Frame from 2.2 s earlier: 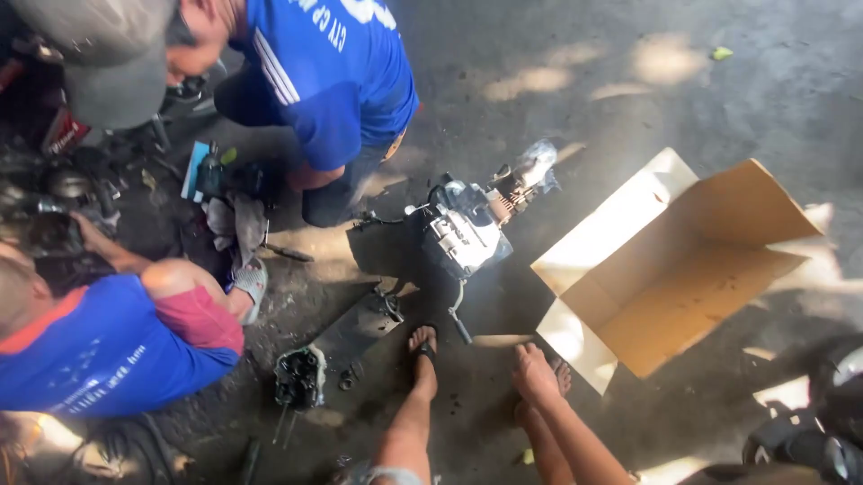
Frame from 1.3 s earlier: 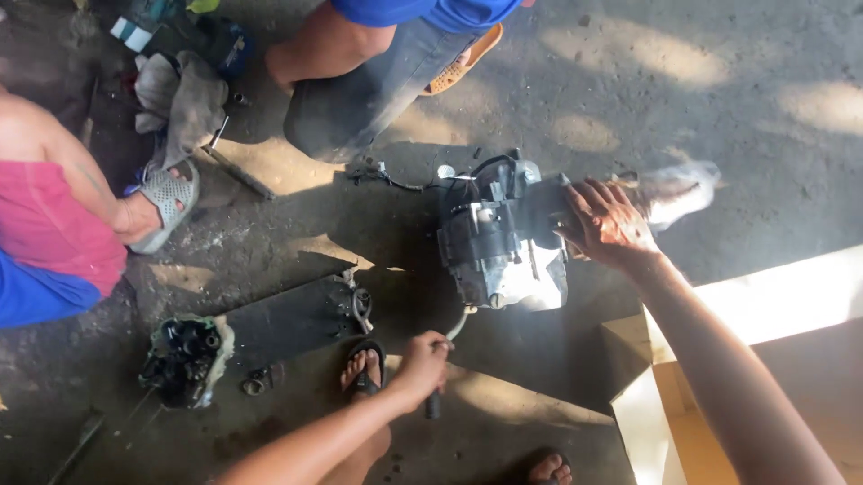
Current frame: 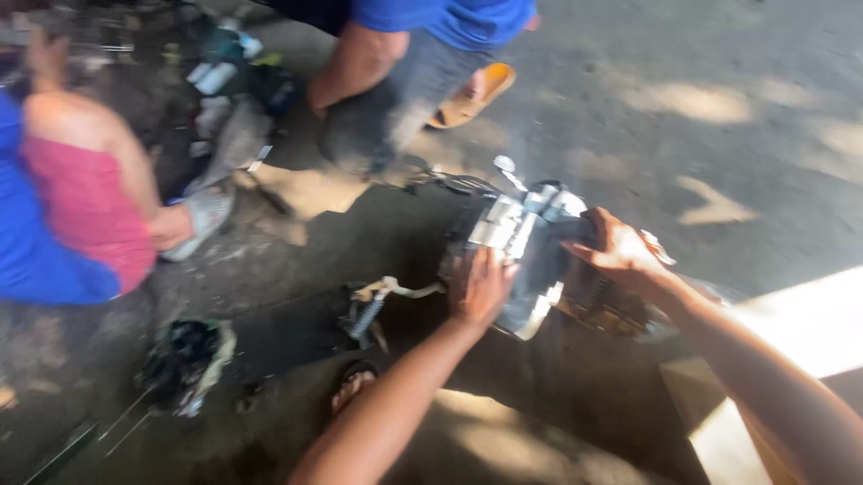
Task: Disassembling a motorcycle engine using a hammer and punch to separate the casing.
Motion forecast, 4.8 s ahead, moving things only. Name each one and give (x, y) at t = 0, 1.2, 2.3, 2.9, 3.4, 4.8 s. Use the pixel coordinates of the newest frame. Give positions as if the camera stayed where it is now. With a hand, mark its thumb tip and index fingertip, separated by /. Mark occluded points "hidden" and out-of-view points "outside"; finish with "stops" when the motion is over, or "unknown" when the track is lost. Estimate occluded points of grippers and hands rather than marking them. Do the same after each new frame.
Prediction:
silver motorcycle engine: (533, 261) (564, 257) (567, 255) (566, 255) (569, 252) (563, 261)
left hand: (516, 268)/(496, 249) (540, 248)/(531, 251) (532, 256)/(531, 245) (529, 247)/(525, 250) (533, 244)/(529, 244) (534, 247)/(529, 240)
right hand: (570, 249)/(587, 220) (595, 232)/(597, 216) (588, 227)/(600, 226) (589, 227)/(601, 223) (587, 228)/(605, 226) (597, 232)/(601, 211)

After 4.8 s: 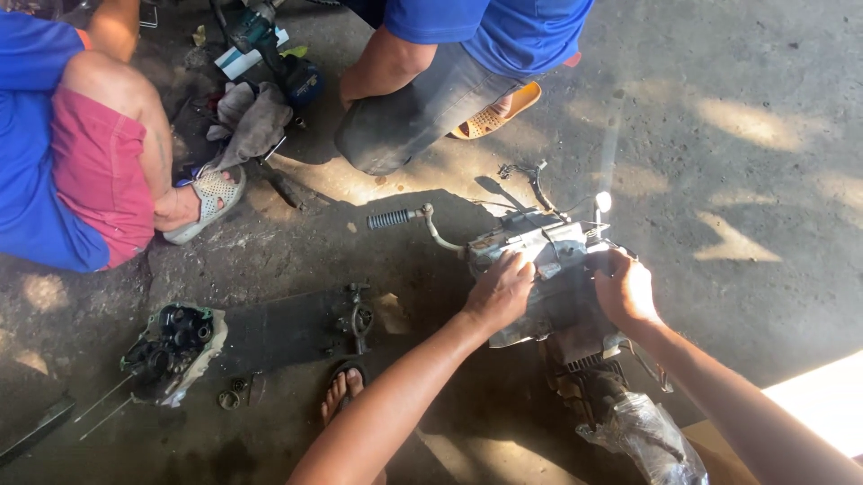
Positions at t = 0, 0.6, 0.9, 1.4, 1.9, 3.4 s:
right hand: (593, 276)/(600, 256) (591, 275)/(599, 261) (589, 277)/(596, 269) (590, 275)/(594, 267) (573, 265)/(594, 265) (580, 281)/(589, 273)

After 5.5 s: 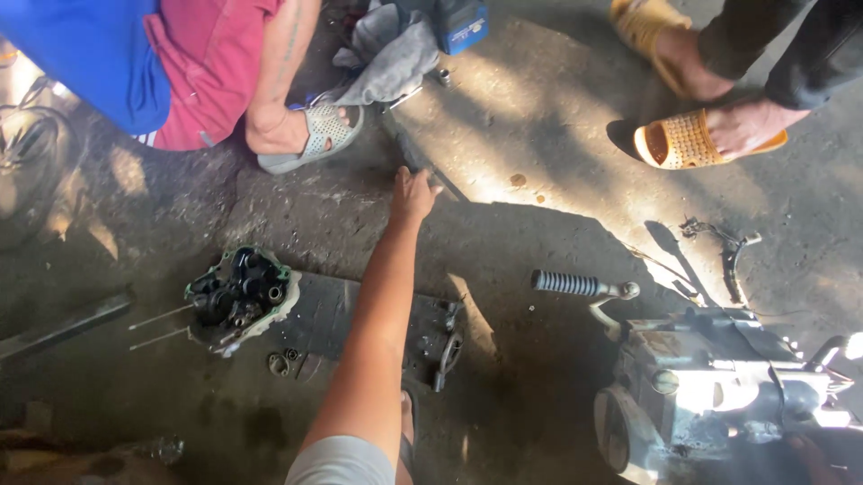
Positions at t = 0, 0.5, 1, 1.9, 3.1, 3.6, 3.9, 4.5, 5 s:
silver motorcycle engine: hidden (704, 418) (698, 408) (786, 483) (696, 405) stops
hammer with green and black handle: (415, 159) (390, 157) (423, 197) outside outside outside outside outside outside
left hand: (440, 190)/(428, 178) (387, 170)/(381, 176) (404, 125)/(398, 125) outside (628, 396)/(659, 357) (623, 392)/(653, 354) (629, 398)/(659, 357) (631, 400)/(661, 360) (628, 394)/(657, 354)

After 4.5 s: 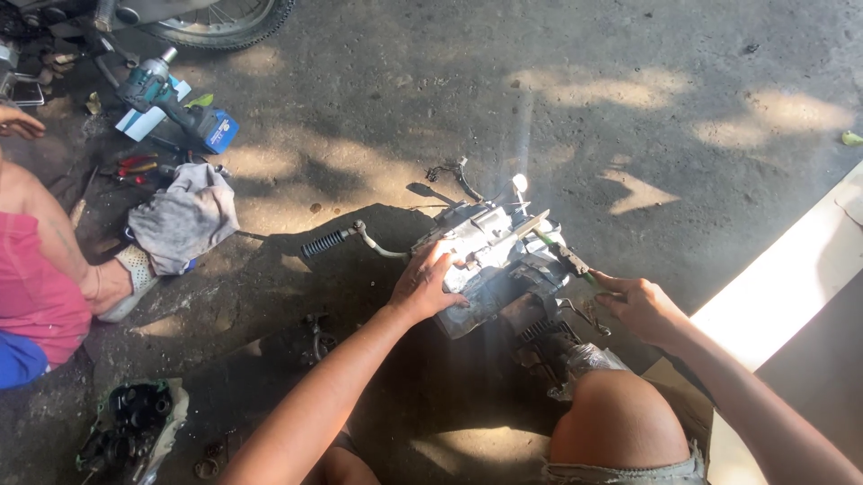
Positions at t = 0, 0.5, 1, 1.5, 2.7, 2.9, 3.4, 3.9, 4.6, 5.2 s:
silver motorcycle engine: (502, 278) (500, 276) (499, 277) (507, 280) (494, 260) (493, 256) (483, 264) (491, 278) (491, 280) (499, 274)
hammer with green and black handle: (596, 282) (599, 274) (592, 274) (611, 276) hidden hidden hidden hidden (500, 213) (510, 337)
left hand: (463, 306)/(456, 266) (461, 304)/(453, 264) (463, 306)/(454, 265) (491, 284)/(471, 266) (504, 257)/(501, 248) (505, 255)/(504, 239) (492, 277)/(491, 258) (477, 276)/(467, 255) (466, 271)/(453, 271) (465, 276)/(455, 263)
right hand: (596, 301)/(595, 276) (605, 293)/(602, 272) (604, 292)/(601, 275) (625, 301)/(612, 282) unknown

